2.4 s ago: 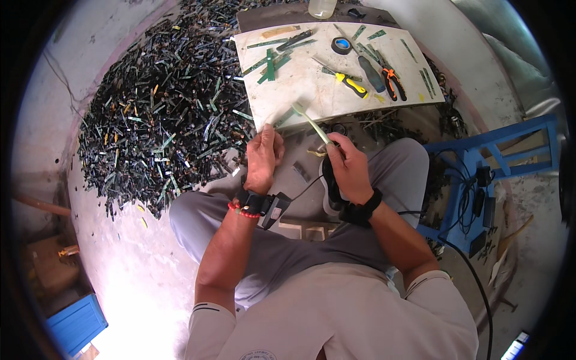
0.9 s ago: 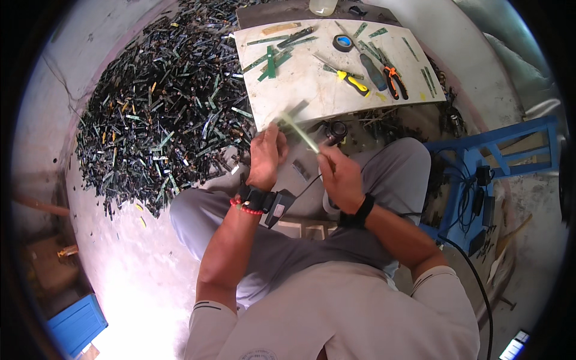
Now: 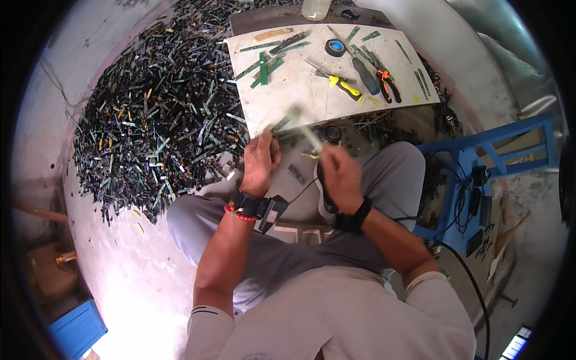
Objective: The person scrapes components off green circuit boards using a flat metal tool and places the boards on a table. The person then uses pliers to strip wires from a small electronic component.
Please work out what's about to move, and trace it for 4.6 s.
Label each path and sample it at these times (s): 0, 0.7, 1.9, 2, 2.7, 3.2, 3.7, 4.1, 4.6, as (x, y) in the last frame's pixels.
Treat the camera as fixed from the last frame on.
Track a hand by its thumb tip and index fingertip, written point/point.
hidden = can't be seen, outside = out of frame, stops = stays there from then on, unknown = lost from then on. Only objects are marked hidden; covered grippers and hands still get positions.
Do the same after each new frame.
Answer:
pale green toothbrush: (309, 134) (340, 109) outside outside outside outside outside outside hidden
green circuit board strip: (283, 123) (289, 121) (289, 122) (297, 122) (320, 165) (432, 97) (428, 82) stops
left hand: (268, 129)/(274, 148) (267, 130)/(276, 152) (271, 134)/(279, 154) (273, 133)/(281, 153) (294, 182)/(307, 203) (292, 198)/(295, 210) (283, 207)/(285, 217) (281, 210)/(284, 222) (290, 215)/(295, 226)
right hand: (321, 159)/(321, 151) (351, 128)/(347, 118) (343, 31)/(341, 33) (322, 80)/(323, 78) (315, 174)/(312, 177) (424, 102)/(420, 103) (424, 85)/(424, 86) (438, 84)/(435, 85) (400, 139)/(394, 135)

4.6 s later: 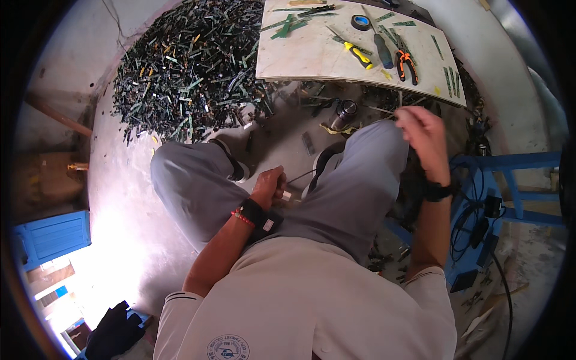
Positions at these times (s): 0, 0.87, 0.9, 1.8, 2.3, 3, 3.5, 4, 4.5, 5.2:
small silvery-black component strip: (309, 142) (309, 142) (309, 142) (309, 142) (312, 147) (323, 151) hidden hidden hidden hidden
black circuit strip with copper tip: hidden hidden hidden (319, 129) (300, 126) (300, 126) (300, 126) (302, 133) (273, 131) (260, 130)
left hand: (281, 168)/(282, 180) (294, 159)/(297, 171) (293, 157)/(296, 171) (276, 144)/(276, 158) (276, 143)/(277, 159) (279, 140)/(280, 156) (279, 142)/(280, 157) (276, 140)/(280, 155) (277, 137)/(280, 153) (253, 134)/(270, 148)
right hand: (402, 115)/(399, 112) (323, 131)/(326, 129) (326, 131)/(329, 128) (322, 131)/(327, 122) (315, 158)/(321, 157) (336, 156)/(330, 161) (312, 140)/(312, 135) (300, 135)/(301, 130) (268, 127)/(273, 130) (251, 126)/(257, 127)

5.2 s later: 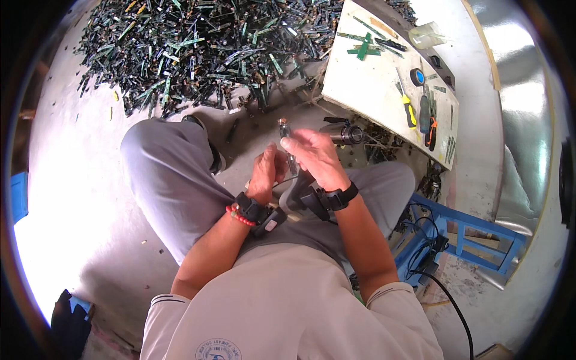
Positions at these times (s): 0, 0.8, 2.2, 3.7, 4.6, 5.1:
black circuit strip with copper tip: (288, 146) (287, 171) (290, 180) (293, 177) (292, 166) (293, 164)
left hand: (271, 142)/(283, 162) (279, 149)/(293, 156) (285, 151)/(302, 172) (290, 152)/(305, 178) (289, 150)/(300, 173) (288, 149)/(302, 165)
right hand: (287, 141)/(286, 141) (292, 172)/(296, 156) (300, 185)/(304, 169) (304, 169)/(306, 162) (298, 170)/(300, 159) (298, 172)/(300, 160)

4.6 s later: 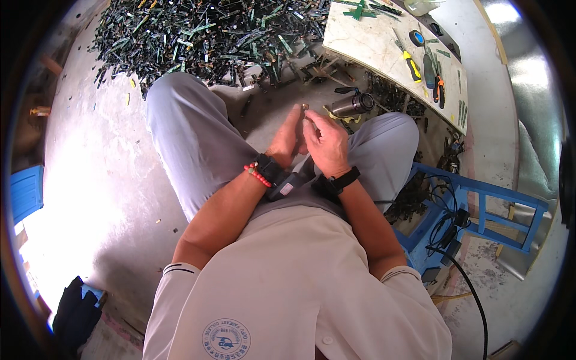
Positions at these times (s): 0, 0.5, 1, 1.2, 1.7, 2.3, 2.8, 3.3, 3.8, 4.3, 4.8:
orange and black pliers: (439, 85) (439, 85) (439, 85) (439, 85) (439, 85) (439, 85) (440, 85) (436, 83) (436, 84) (431, 129) (336, 167)
black circuit strip with copper tip: (302, 121) (303, 120) (304, 122) (304, 122) (305, 125) (300, 132) (294, 132) (289, 134) (289, 134) (298, 133) (302, 131)
left hand: (298, 106)/(310, 127) (297, 105)/(312, 122) (297, 105)/(314, 123) (296, 106)/(313, 124) (297, 104)/(314, 123) (296, 106)/(308, 137) (287, 107)/(300, 138) (282, 110)/(296, 138) (282, 110)/(294, 138) (294, 110)/(306, 139) (297, 107)/(308, 136)
right hand: (307, 122)/(309, 111) (307, 124)/(308, 112) (309, 124)/(309, 115) (310, 125)/(309, 116) (308, 127)/(313, 114) (353, 108)/(359, 103) (443, 90)/(447, 90) (432, 86)/(438, 92) (429, 84)/(432, 91) (446, 145)/(427, 130) (352, 180)/(329, 168)

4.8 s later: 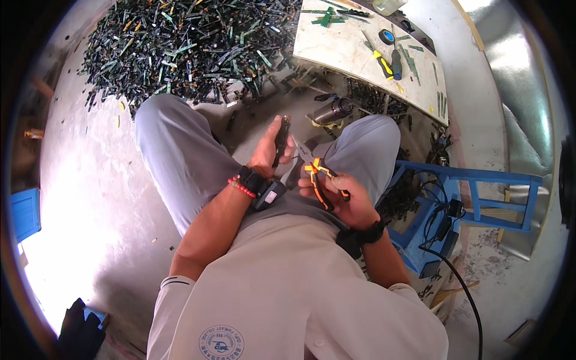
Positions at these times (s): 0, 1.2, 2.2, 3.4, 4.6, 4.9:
orange and black pliers: (315, 168) (315, 161) (314, 159) (324, 167) stops
black circuit strip with copper tip: (282, 139) (285, 143) (286, 144) (292, 151) stops
left hand: (275, 117)/(289, 144) (282, 119)/(290, 149) (283, 121)/(291, 150) (295, 130)/(292, 161) (294, 134)/(290, 158) (290, 132)/(287, 156)
right hand: (332, 180)/(309, 171) (338, 167)/(313, 170) (332, 171)/(309, 173) (336, 163)/(320, 176) (329, 182)/(332, 175) (331, 179)/(332, 168)

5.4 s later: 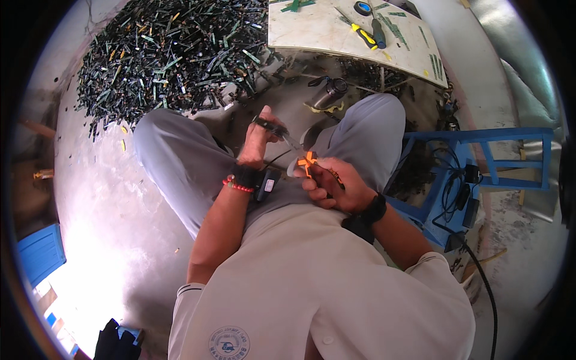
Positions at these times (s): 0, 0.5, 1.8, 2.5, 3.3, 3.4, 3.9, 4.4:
right hand: (323, 158)/(304, 174) (313, 160)/(299, 173) (311, 166)/(316, 167) (309, 160)/(297, 173) (318, 153)/(298, 171) (319, 152)/(299, 168) (317, 155)/(307, 173) (316, 168)/(316, 178)

